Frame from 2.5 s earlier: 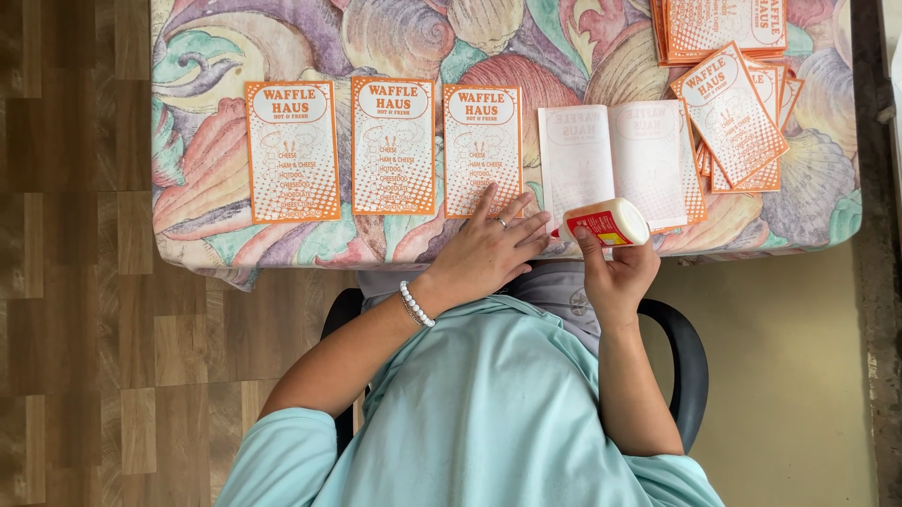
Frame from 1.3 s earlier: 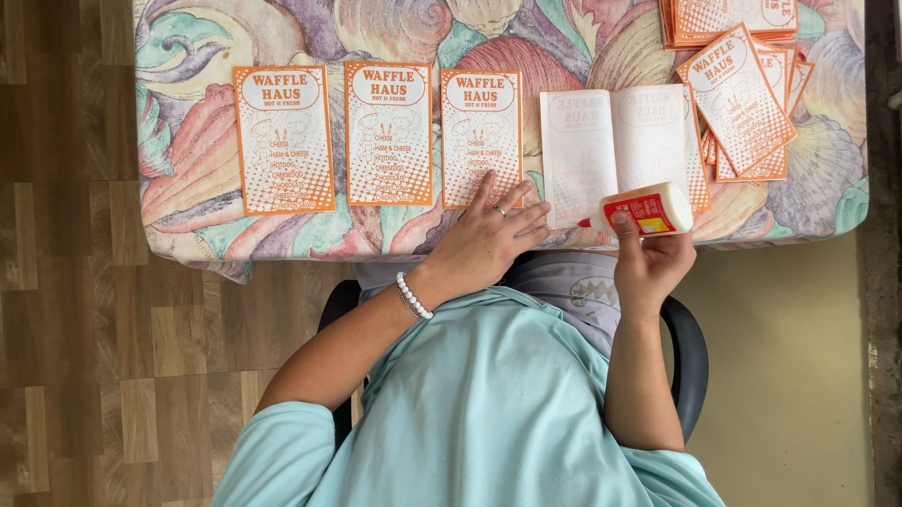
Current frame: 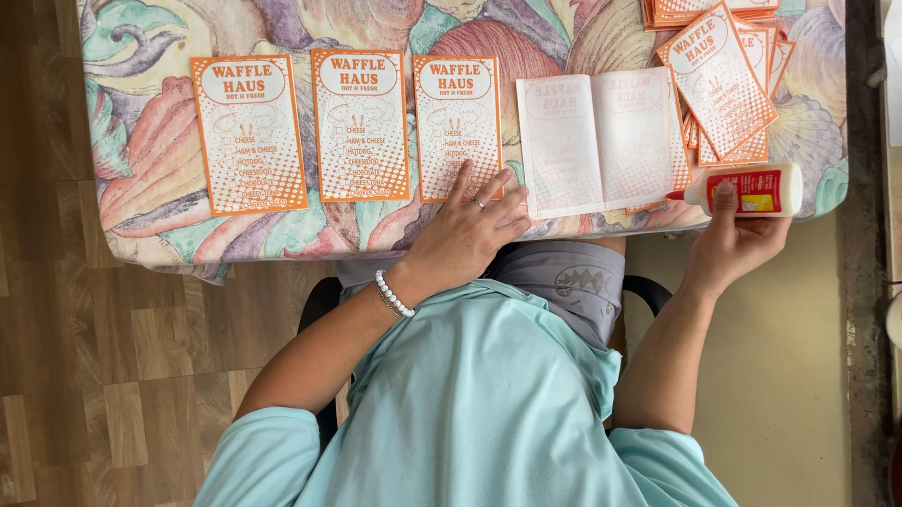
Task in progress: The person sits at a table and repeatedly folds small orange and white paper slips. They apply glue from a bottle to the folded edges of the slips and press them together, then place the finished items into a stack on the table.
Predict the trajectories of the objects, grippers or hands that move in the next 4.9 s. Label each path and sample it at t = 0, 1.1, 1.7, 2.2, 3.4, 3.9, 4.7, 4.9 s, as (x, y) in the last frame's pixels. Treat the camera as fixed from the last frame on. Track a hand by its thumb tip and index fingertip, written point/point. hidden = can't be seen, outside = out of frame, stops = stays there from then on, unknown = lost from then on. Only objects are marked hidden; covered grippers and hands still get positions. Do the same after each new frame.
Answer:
white glue bottle with red cap: (747, 192) (597, 189) (584, 135) (582, 76) (816, 221) (813, 189) (875, 194) (875, 194)
orange and white paper slip: (598, 142) (593, 134) (588, 98) (559, 156) (597, 140) (593, 142) (525, 200) (526, 209)
left hand: (506, 231)/(524, 221) (496, 229)/(527, 218) (506, 223)/(524, 220) (506, 220)/(521, 219) (587, 105)/(633, 27) (580, 88)/(654, 43) (497, 134)/(499, 80) (439, 129)/(456, 74)
right hand: (731, 184)/(758, 183) (577, 200)/(610, 175) (568, 146)/(599, 118) (566, 87)/(595, 60) (830, 209)/(836, 240) (826, 198)/(831, 216) (600, 201)/(661, 118) (612, 209)/(705, 124)

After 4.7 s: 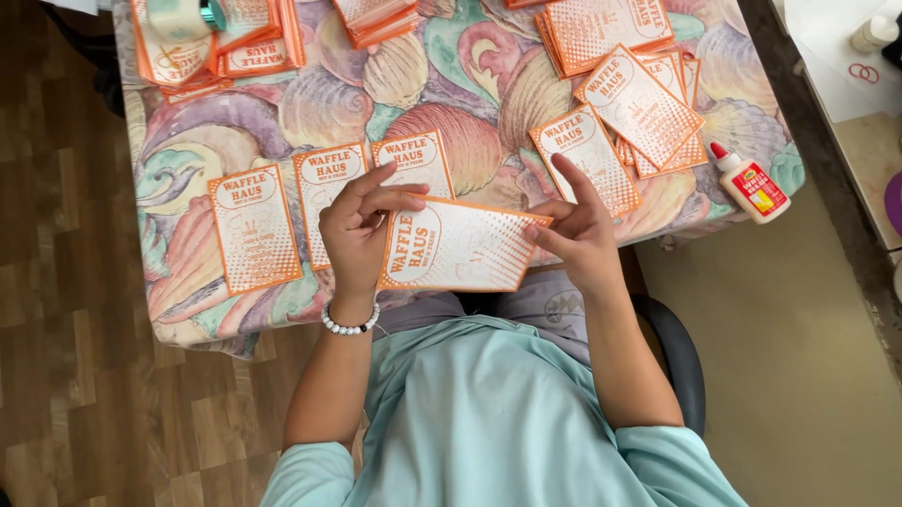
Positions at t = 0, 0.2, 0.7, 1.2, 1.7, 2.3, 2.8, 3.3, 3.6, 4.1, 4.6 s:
orange and white paper slip: (459, 246) (465, 254) (525, 268) (518, 279) (510, 286) (510, 278) (498, 213) (488, 208) stops
orange and white paper slip: (588, 159) (588, 159) (588, 159) (588, 159) (588, 159) (588, 159) (588, 159) (590, 167) (581, 147) (543, 146) (543, 146)
bunch of orange and white paper slips: (644, 110) (644, 110) (644, 110) (644, 110) (644, 110) (644, 110) (647, 106) (644, 100) (706, 56) (668, 79) (641, 121)
left hand: (409, 201)/(392, 164) (357, 207)/(354, 169) (506, 226)/(501, 221) (500, 230)/(501, 225) (503, 246)/(500, 234) (490, 231)/(490, 228) (478, 139)/(483, 108) (584, 187)/(594, 164) (636, 130)/(611, 87) (620, 113)/(595, 92) (597, 138)/(583, 115)
right hand: (526, 235)/(559, 159) (531, 240)/(581, 158) (556, 262)/(630, 177) (566, 252)/(633, 184) (543, 247)/(604, 182) (562, 235)/(617, 176) (635, 103)/(721, 66) (664, 96)/(679, 95) (718, 59)/(722, 68) (680, 84)/(678, 84) (644, 134)/(657, 118)

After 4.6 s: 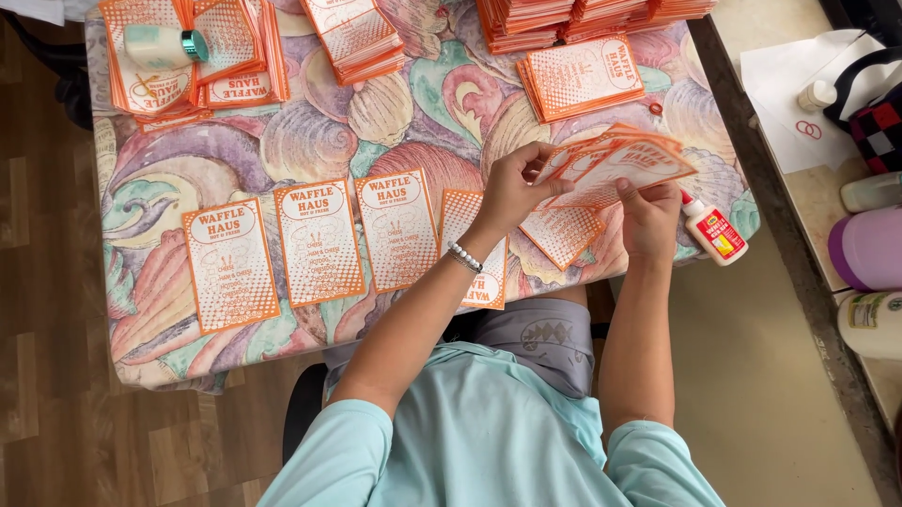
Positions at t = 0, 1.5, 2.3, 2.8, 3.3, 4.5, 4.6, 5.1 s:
bunch of orange and white paper slips: (615, 168) (500, 114) (499, 106) (492, 107) (485, 112) (492, 118) (497, 119) (493, 112)
left hand: (574, 185)/(562, 163) (440, 75)/(470, 68) (467, 65)/(481, 68) (464, 65)/(477, 77) (464, 65)/(476, 78) (451, 103)/(467, 73) (482, 125)/(475, 93) (477, 136)/(471, 108)
right hand: (617, 179)/(629, 165) (505, 132)/(515, 109) (481, 98)/(495, 67) (474, 101)/(499, 87) (476, 101)/(484, 61) (500, 105)/(579, 46) (503, 144)/(527, 77) (506, 148)/(514, 94)

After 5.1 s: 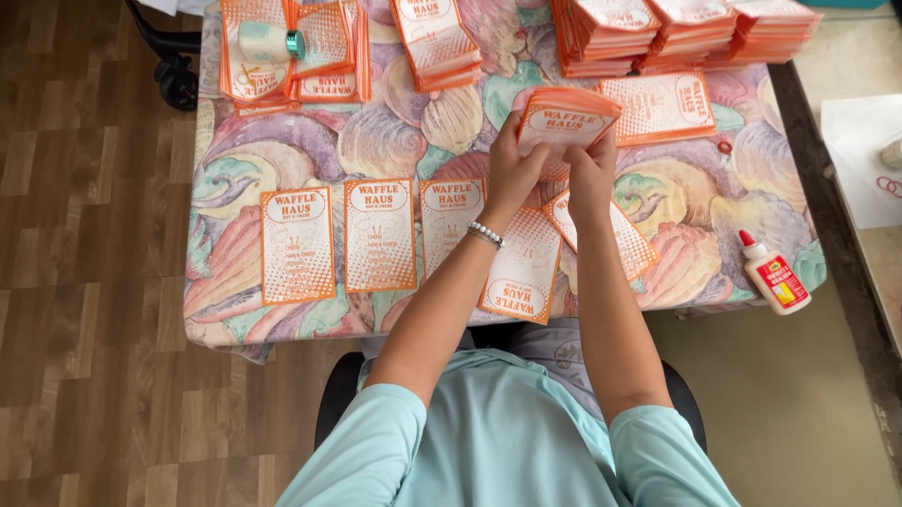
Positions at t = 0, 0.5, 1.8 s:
bunch of orange and white paper slips: (565, 128) (579, 107) hidden
left hand: (545, 150)/(543, 123) (567, 130)/(553, 111) (585, 332)/(597, 312)
right hand: (568, 165)/(584, 114) (581, 145)/(588, 110) (671, 259)/(666, 252)

